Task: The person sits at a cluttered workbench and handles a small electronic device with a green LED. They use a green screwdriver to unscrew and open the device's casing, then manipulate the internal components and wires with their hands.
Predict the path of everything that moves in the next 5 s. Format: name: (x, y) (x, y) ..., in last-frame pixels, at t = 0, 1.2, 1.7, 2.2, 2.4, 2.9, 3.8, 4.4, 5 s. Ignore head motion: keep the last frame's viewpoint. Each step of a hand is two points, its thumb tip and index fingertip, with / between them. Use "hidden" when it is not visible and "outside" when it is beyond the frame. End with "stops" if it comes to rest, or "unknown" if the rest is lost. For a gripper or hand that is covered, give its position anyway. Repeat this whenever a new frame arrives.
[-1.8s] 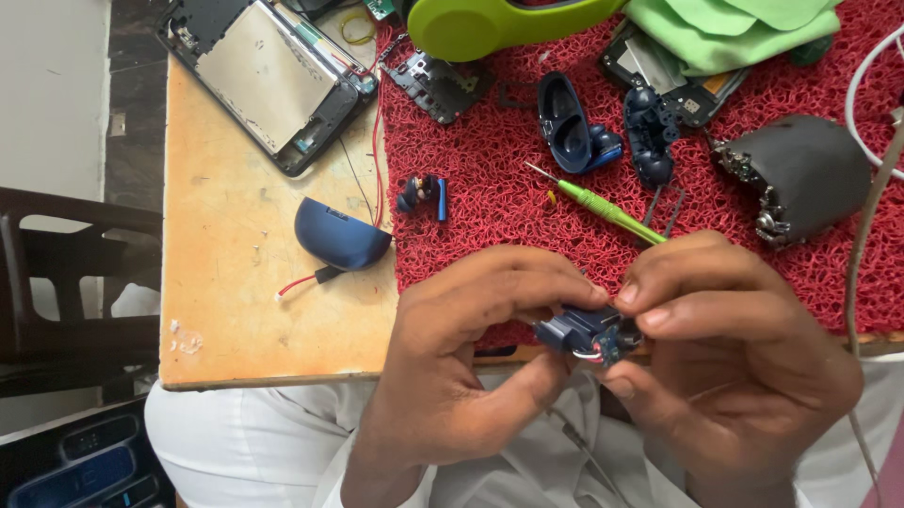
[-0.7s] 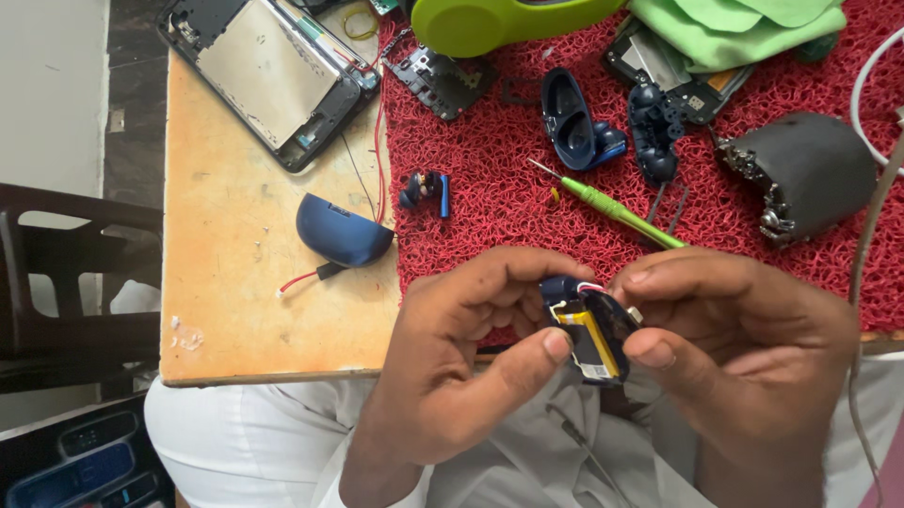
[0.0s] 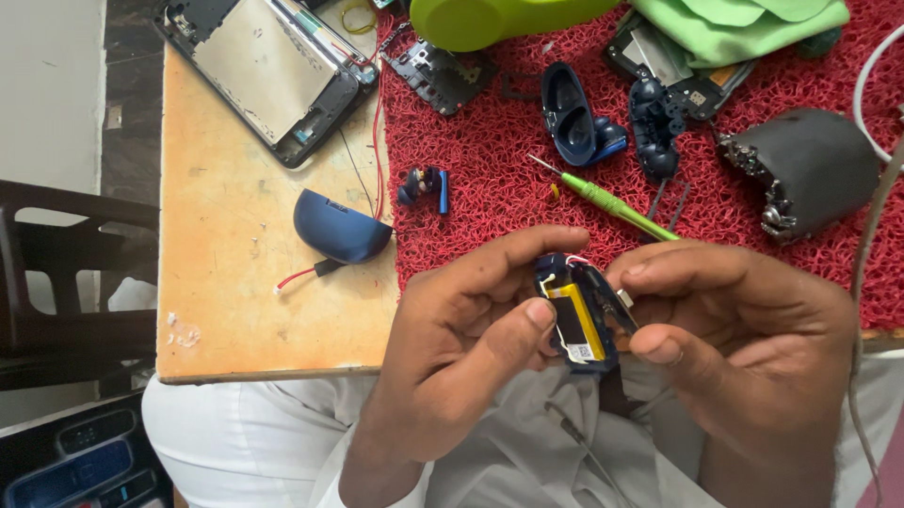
earbud case inner assembly with battery and circuit board: (579, 313) (553, 296) (560, 311) (559, 314) (560, 312) (562, 320) (581, 311) (586, 324) (588, 326)
left hand: (543, 311)/(572, 239) (525, 294)/(566, 221) (538, 318)/(531, 269) (540, 336)/(573, 283) (528, 336)/(566, 291) (543, 341)/(572, 289) (578, 357)/(570, 250) (595, 381)/(579, 254) (596, 383)/(581, 266)
right hand: (646, 333)/(645, 280) (585, 360)/(648, 257) (570, 344)/(610, 306) (572, 350)/(612, 312) (569, 353)/(610, 309) (575, 370)/(614, 325) (664, 305)/(659, 282) (670, 307)/(669, 279) (668, 303)/(669, 279)

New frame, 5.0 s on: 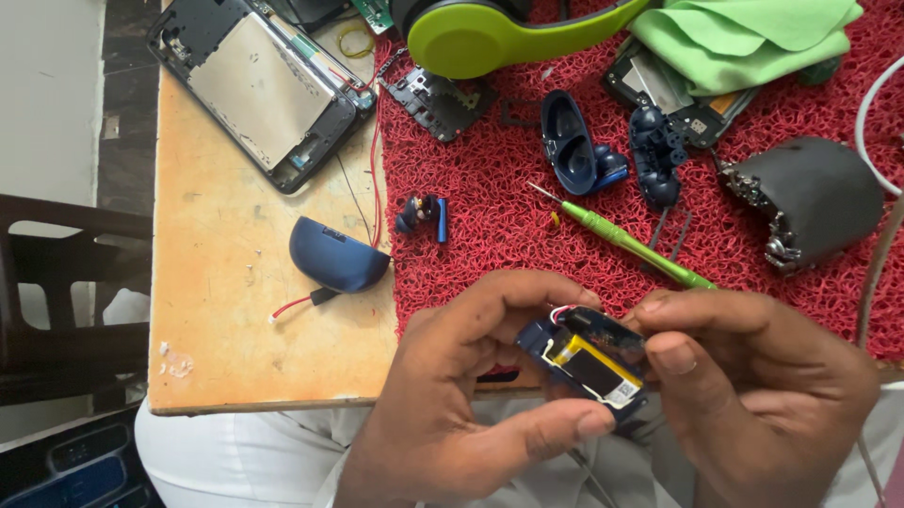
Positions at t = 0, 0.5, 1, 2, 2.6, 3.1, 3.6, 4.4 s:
earbud case inner assembly with battery and circuit board: (586, 361) (588, 363) (584, 362) (571, 356) (585, 354) (604, 337) (605, 331) (590, 334)
left hand: (595, 426)/(578, 300) (592, 433)/(573, 299) (585, 417)/(579, 309) (577, 377)/(588, 322) (577, 405)/(597, 328) (569, 390)/(576, 305) (569, 376)/(564, 319) (565, 382)/(565, 317)
right hand: (667, 337)/(668, 310) (666, 337)/(664, 311) (659, 369)/(658, 345) (605, 381)/(638, 338) (609, 374)/(652, 337) (624, 374)/(670, 341) (649, 360)/(676, 304) (625, 372)/(653, 317)

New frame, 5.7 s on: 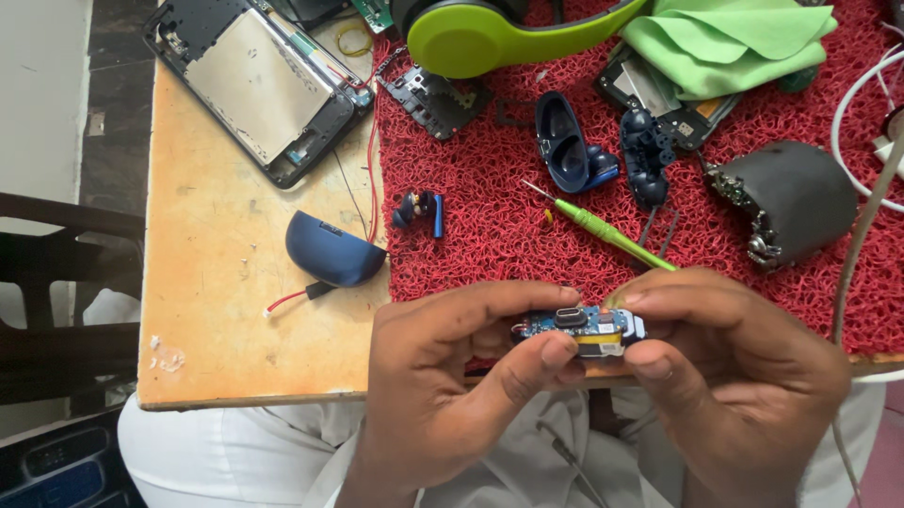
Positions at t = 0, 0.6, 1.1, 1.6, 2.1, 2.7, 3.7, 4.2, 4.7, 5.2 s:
earbud case inner assembly with battery and circuit board: (579, 330) (568, 325) (578, 327) (584, 336) (591, 346) (585, 348) (595, 322) (601, 295) (596, 292) (592, 300)
left hand: (564, 345)/(562, 294) (557, 350)/(554, 276) (570, 369)/(565, 290) (578, 384)/(554, 296) (565, 388)/(528, 297) (570, 380)/(538, 304) (573, 371)/(562, 311) (571, 332)/(557, 281) (570, 319)/(552, 274) (558, 339)/(548, 273)
right hand: (642, 340)/(640, 301) (634, 327)/(644, 284) (609, 356)/(640, 281) (598, 357)/(632, 302) (608, 367)/(630, 303) (602, 367)/(623, 314) (624, 352)/(641, 307) (639, 320)/(692, 239) (635, 318)/(666, 253) (631, 331)/(639, 290)

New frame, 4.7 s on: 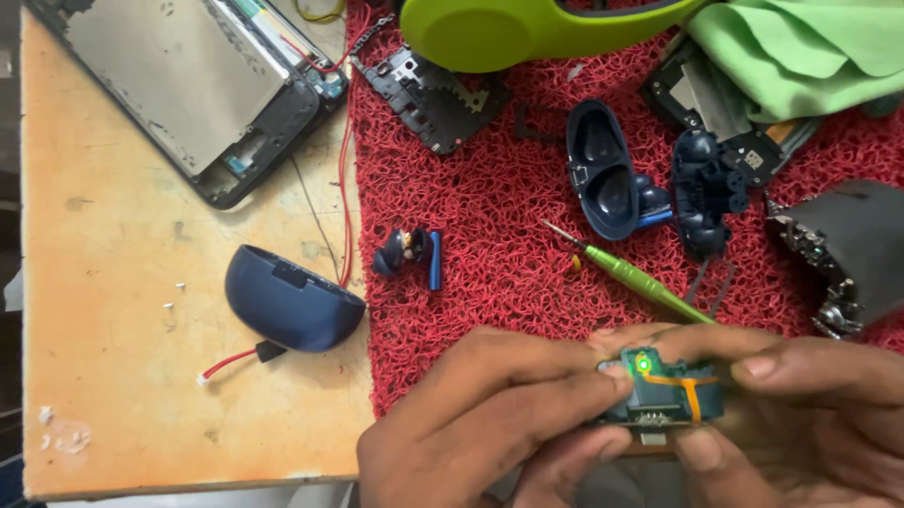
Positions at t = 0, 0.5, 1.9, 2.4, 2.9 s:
earbud case inner assembly with battery and circuit board: (655, 392) (660, 414) (658, 401) (656, 404) (655, 410)
left hand: (630, 436)/(612, 380) (618, 470)/(617, 392) (635, 452)/(608, 391) (635, 447)/(608, 389) (642, 448)/(608, 390)
right hand: (689, 412)/(746, 348) (695, 441)/(715, 399) (680, 424)/(730, 375) (678, 425)/(721, 380) (685, 434)/(717, 380)

